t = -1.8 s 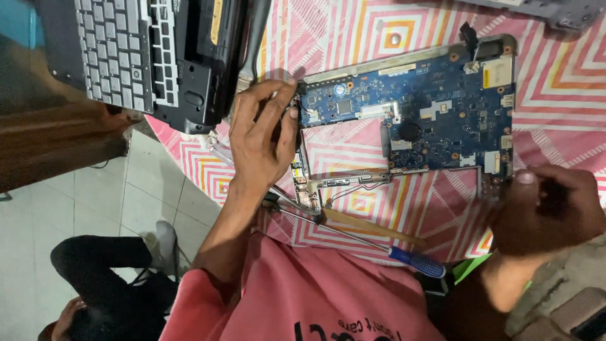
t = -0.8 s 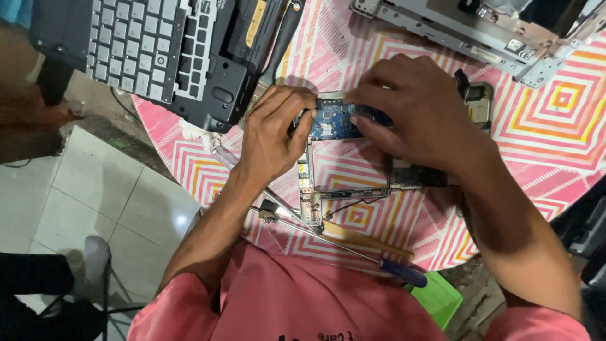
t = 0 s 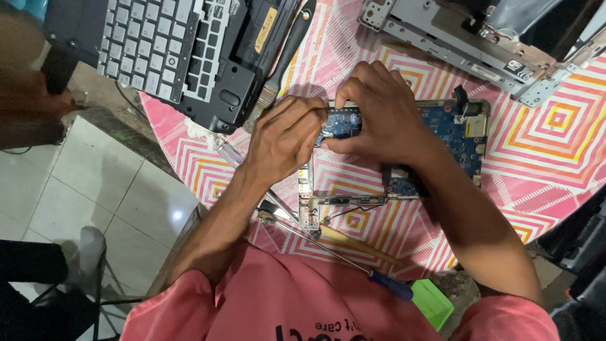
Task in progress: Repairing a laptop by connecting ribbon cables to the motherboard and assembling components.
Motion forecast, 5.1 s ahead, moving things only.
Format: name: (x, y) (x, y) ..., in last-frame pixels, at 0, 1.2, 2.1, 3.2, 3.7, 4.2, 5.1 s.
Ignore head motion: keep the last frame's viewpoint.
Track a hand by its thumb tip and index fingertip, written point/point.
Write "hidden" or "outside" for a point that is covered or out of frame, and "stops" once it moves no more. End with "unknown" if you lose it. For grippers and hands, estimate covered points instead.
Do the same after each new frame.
left hand: (318, 120)/(324, 119) (300, 118)/(310, 114) (299, 120)/(310, 113) (301, 117)/(311, 110) (299, 114)/(311, 110) (305, 114)/(310, 106) (307, 114)/(311, 107)
right hand: (331, 146)/(346, 108) (327, 139)/(329, 106) (326, 136)/(328, 106) (331, 129)/(329, 111) (332, 129)/(329, 111) (330, 130)/(325, 112) (335, 124)/(326, 110)

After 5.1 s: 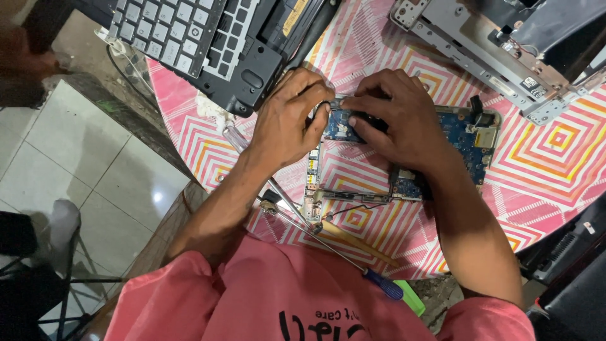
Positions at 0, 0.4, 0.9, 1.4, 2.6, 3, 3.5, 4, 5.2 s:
blue laptop motherboard in chassis frame: (403, 169) (404, 168) (404, 170) (447, 158) (449, 155) (450, 160) stops
left hand: (327, 104)/(330, 98) (321, 107)/(329, 99) (326, 103)/(329, 98) (320, 109)/(328, 108) (315, 122)/(322, 110) (320, 113)/(320, 117) (319, 109)/(323, 112) (318, 109)/(328, 104) (322, 107)/(333, 100)
right hand: (352, 118)/(344, 103) (352, 119)/(344, 105) (350, 121)/(343, 109) (342, 128)/(345, 106) (332, 135)/(343, 103) (340, 132)/(341, 108) (342, 131)/(344, 107) stops

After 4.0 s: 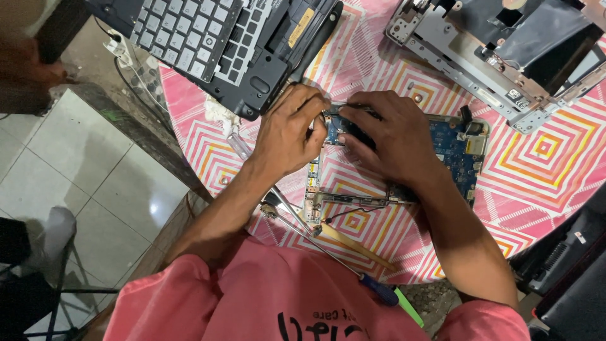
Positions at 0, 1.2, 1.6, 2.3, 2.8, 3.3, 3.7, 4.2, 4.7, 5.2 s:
blue laptop motherboard in chassis frame: (443, 163) (444, 164) (443, 164) (446, 163) (402, 159) stops
black ribbon cable: (466, 116) (466, 116) (466, 116) (466, 116) (466, 116) (466, 116) (482, 119) (478, 126) (478, 131) (475, 130)
left hand: (320, 114)/(329, 110) (323, 113)/(333, 107) (326, 110)/(332, 107) (328, 110)/(334, 110) (323, 114)/(336, 105) (332, 108)/(337, 109) (327, 113)/(333, 110) (332, 110)/(336, 109) stops
right hand: (342, 135)/(343, 112) (342, 133)/(341, 111) (344, 132)/(342, 113) (345, 128)/(343, 111) (512, 118)/(521, 105) (507, 125)/(495, 114) (495, 121)/(483, 118) (481, 127)/(485, 128) (481, 132)/(481, 132) (480, 134)/(474, 130)

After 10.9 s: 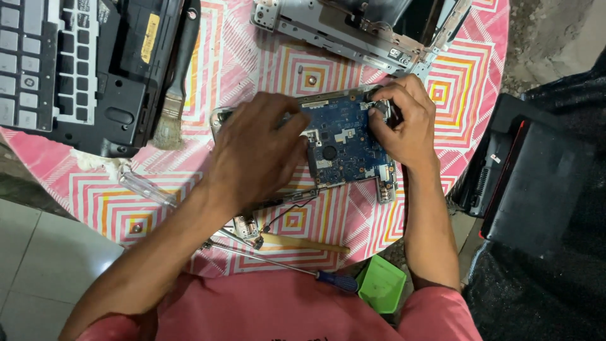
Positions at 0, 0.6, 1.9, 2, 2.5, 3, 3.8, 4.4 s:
left hand: (304, 138)/(305, 127) (360, 91)/(362, 86) (375, 82)/(377, 83) (374, 81)/(374, 79) (377, 80)/(379, 76) (374, 88)/(378, 85) (373, 80)/(368, 81) (358, 78)/(365, 73)
right hand: (371, 108)/(374, 99) (381, 105)/(381, 98) (378, 103)/(382, 95) (379, 102)/(383, 95) (378, 103)/(383, 95) (381, 106)/(384, 100) stops

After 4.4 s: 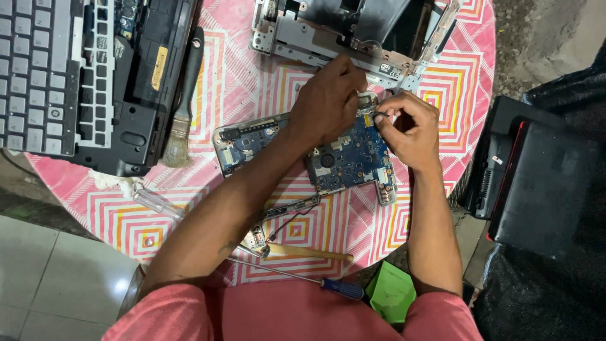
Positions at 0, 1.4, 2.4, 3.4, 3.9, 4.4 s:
black ribbon cable: (378, 114) (366, 98) (367, 97) (364, 99) stops
left hand: (352, 94)/(358, 89) (356, 107)/(355, 99) (354, 108)/(357, 95) stops
right hand: (377, 114)/(378, 112) (368, 97)/(372, 93) (373, 95)/(374, 96) (367, 98)/(374, 92) stops

